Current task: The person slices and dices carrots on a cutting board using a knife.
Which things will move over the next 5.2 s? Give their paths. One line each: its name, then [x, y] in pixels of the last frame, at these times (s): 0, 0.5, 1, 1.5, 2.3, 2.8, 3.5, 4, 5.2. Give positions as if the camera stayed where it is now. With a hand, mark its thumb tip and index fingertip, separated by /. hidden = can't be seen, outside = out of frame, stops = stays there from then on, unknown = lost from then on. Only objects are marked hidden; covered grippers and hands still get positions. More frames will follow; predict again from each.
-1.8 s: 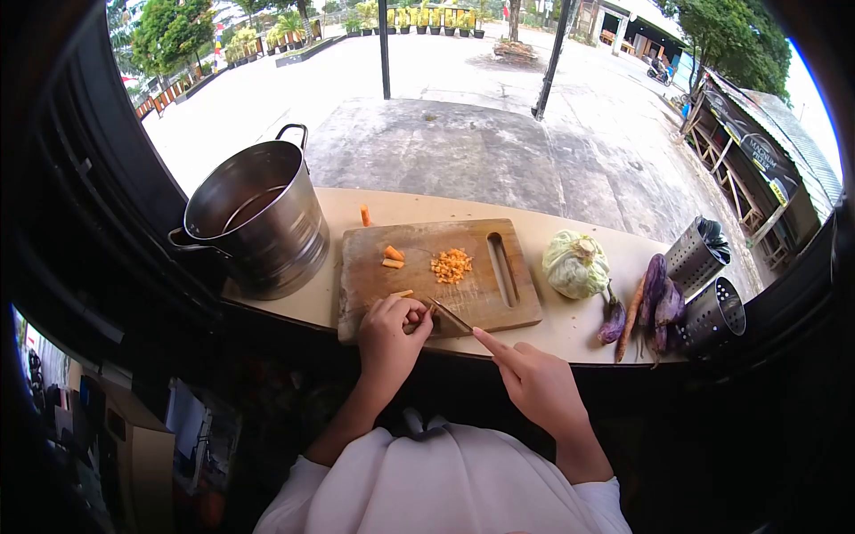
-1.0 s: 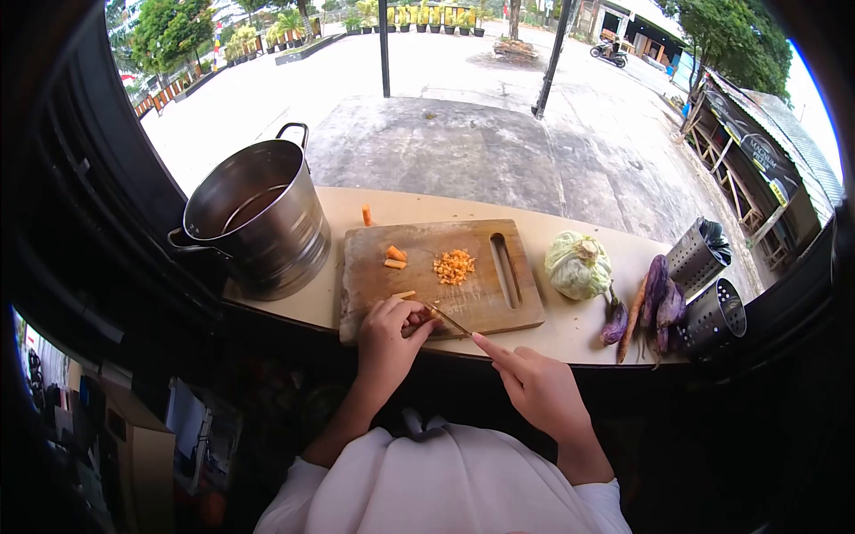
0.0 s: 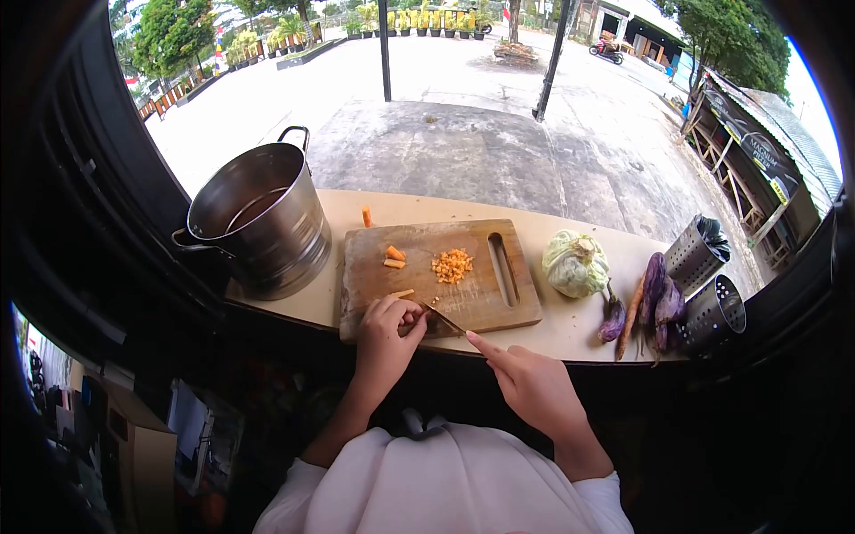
kitchen knife: [452, 323] [451, 323] [453, 323] [452, 324] [457, 319] [447, 326] [443, 326] [444, 324] [467, 305]
left hand: [422, 318]/[415, 317] [422, 319]/[416, 317] [423, 318]/[416, 316] [420, 321]/[414, 315] [419, 320]/[414, 317] [418, 320]/[413, 316] [419, 322]/[411, 316] [415, 321]/[412, 315] [411, 305]/[414, 299]
right hand: [494, 369]/[472, 331] [494, 368]/[471, 332] [495, 368]/[474, 331] [494, 368]/[473, 331] [496, 368]/[474, 331] [490, 370]/[467, 335] [488, 370]/[464, 334] [484, 365]/[462, 329] [501, 346]/[483, 315]

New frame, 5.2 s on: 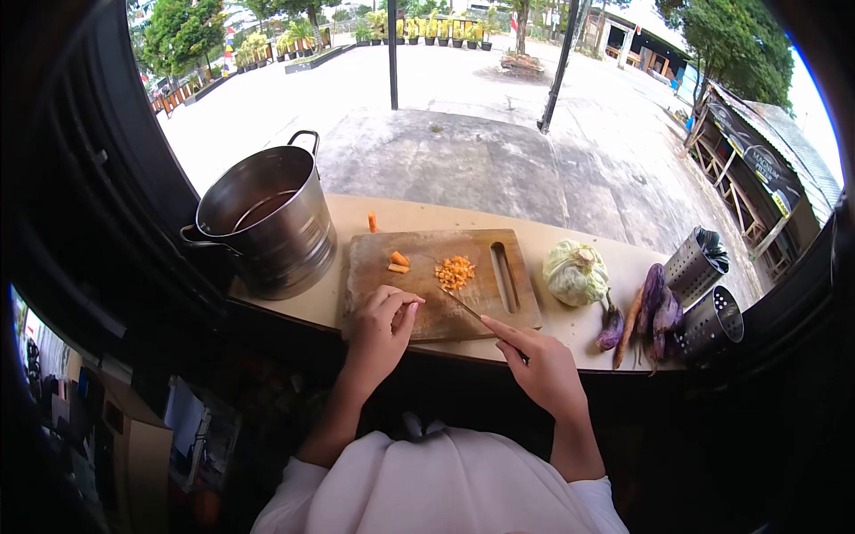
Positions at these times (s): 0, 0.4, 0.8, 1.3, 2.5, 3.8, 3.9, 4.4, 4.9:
kitchen knife: [469, 310] [477, 305] [466, 305] [436, 320] [426, 318] stops
left hand: [414, 309]/[417, 303] [415, 298]/[421, 286] [401, 305]/[397, 295] [407, 311]/[401, 306] [401, 314]/[397, 311] stops
right hand: [500, 351]/[484, 321] [505, 346]/[491, 314] [493, 342]/[477, 312] [476, 357]/[454, 326] [465, 361]/[442, 327] [454, 356]/[433, 323] stops

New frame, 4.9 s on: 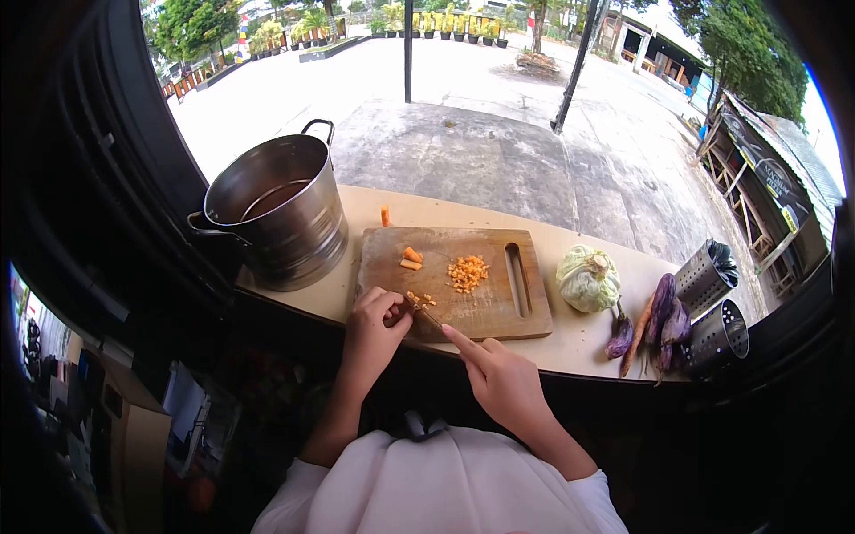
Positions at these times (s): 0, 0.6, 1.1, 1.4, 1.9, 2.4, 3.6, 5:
kitchen knife: [432, 319] [428, 313] [428, 315] [420, 308] [422, 314] [419, 311] [431, 311] [503, 310]
left hand: [407, 313]/[403, 306] [412, 314]/[403, 308] [406, 314]/[399, 307] [408, 313]/[402, 307] [402, 314]/[400, 306] [402, 314]/[399, 306] [386, 298]/[387, 290] [404, 270]/[405, 260]
right hand: [467, 361]/[448, 326] [459, 357]/[443, 321] [460, 362]/[443, 326] [454, 351]/[438, 315] [457, 358]/[438, 321] [456, 358]/[436, 321] [464, 352]/[453, 319] [514, 362]/[520, 330]

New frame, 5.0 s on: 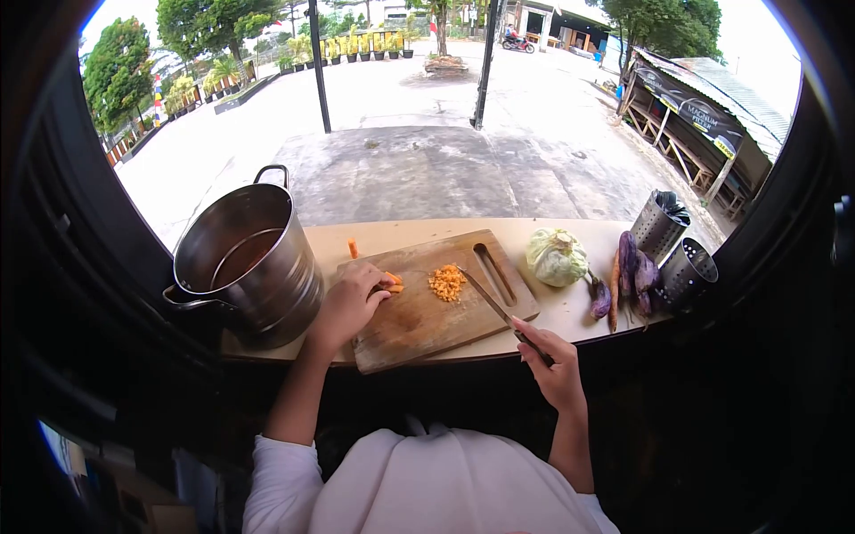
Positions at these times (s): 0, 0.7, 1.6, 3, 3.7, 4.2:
kitchen knife: [494, 304] [448, 331] [431, 336] stops
short split carrot piece: [393, 288] [417, 326] stops
left hand: [388, 294]/[386, 285] [411, 348]/[411, 330] [420, 356]/[409, 331] stops
right hand: [518, 347]/[516, 317] [484, 372]/[469, 338] [473, 377]/[450, 346] stops

